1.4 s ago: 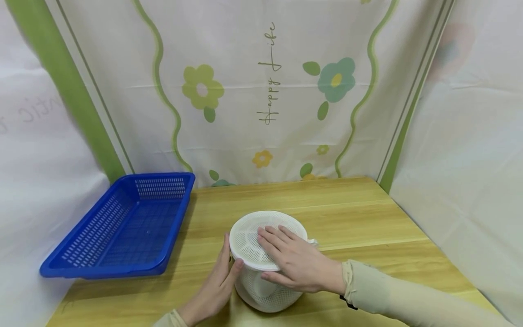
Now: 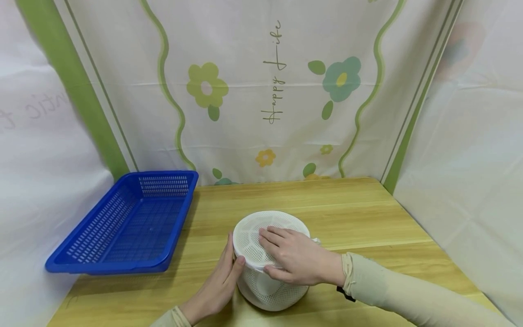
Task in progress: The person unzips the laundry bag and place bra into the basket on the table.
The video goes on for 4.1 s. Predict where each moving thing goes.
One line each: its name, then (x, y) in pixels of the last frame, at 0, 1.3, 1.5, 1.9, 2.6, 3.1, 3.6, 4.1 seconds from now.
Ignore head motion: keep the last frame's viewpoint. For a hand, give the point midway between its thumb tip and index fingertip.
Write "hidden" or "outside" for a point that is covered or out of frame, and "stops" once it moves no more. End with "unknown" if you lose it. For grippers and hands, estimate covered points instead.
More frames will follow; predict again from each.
right hand: (261, 255) (256, 259) (258, 257) (258, 253) (262, 241) (276, 227) (297, 221) (321, 217)

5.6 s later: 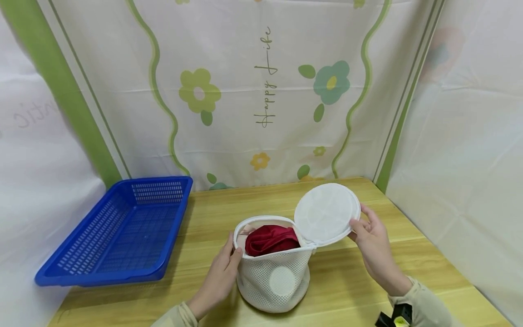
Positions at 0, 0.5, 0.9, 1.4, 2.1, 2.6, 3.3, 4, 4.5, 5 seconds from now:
left hand: (234, 241) (234, 241) (234, 242) (234, 241) (231, 235) (233, 234) (250, 233) (261, 231) (268, 232) (275, 234)
right hand: (357, 213) (359, 226) (355, 233) (362, 232) (338, 226) (314, 241) (301, 261) (304, 262) stops

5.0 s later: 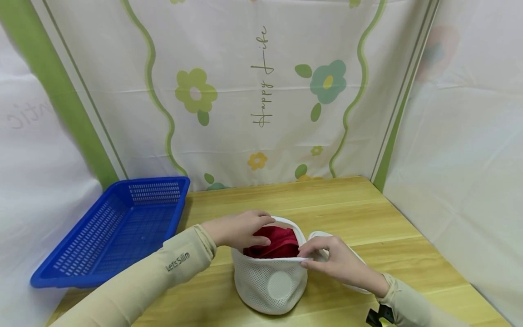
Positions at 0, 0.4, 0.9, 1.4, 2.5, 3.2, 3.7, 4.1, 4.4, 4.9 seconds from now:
red satin bra: (274, 243) (276, 243) (277, 244) (280, 247) (285, 249) (283, 246) (280, 242) (275, 237) (274, 234) (274, 228)
left hand: (272, 235) (277, 245) (278, 252) (282, 258) (277, 260) (276, 259) (279, 252) (277, 242) (276, 238) (277, 229)

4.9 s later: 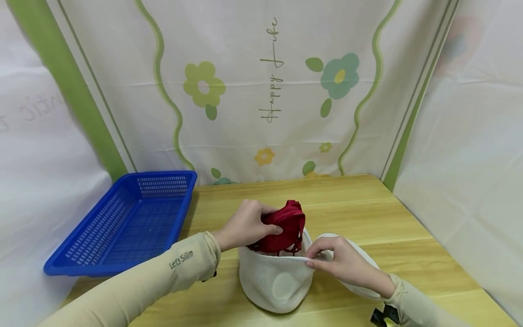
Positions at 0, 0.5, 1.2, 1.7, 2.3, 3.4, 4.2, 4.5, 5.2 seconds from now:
red satin bra: (280, 228) (276, 225) (266, 212) (251, 208) (225, 205) (180, 207) (155, 200) (148, 198) (131, 199)
left hand: (284, 228) (281, 224) (267, 210) (252, 203) (223, 201) (177, 202) (148, 195) (140, 192) (124, 195)

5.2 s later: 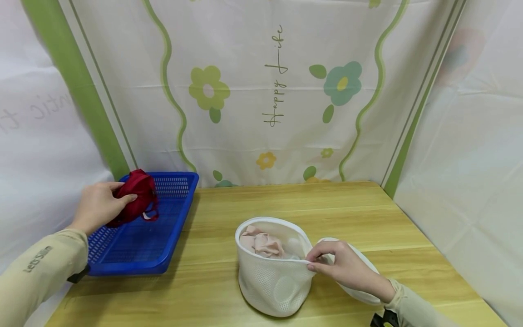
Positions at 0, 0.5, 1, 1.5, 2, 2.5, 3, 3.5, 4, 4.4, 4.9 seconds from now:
red satin bra: (135, 198) (135, 197) (126, 210) (119, 220) (120, 226) (121, 226) (122, 227) (132, 229) stops
left hand: (128, 194) (129, 196) (119, 209) (111, 218) (110, 226) (108, 227) (110, 228) (118, 216) (128, 205) (154, 204) (188, 210)

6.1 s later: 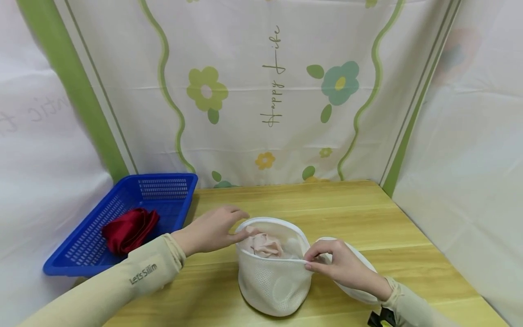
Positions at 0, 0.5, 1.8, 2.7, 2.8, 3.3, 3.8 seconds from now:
pale pink bra: (262, 244) (262, 244) (267, 252) (268, 255) (268, 255) (267, 256) (272, 256)
left hand: (248, 228) (259, 245) (259, 259) (258, 261) (258, 260) (257, 255) (259, 253)

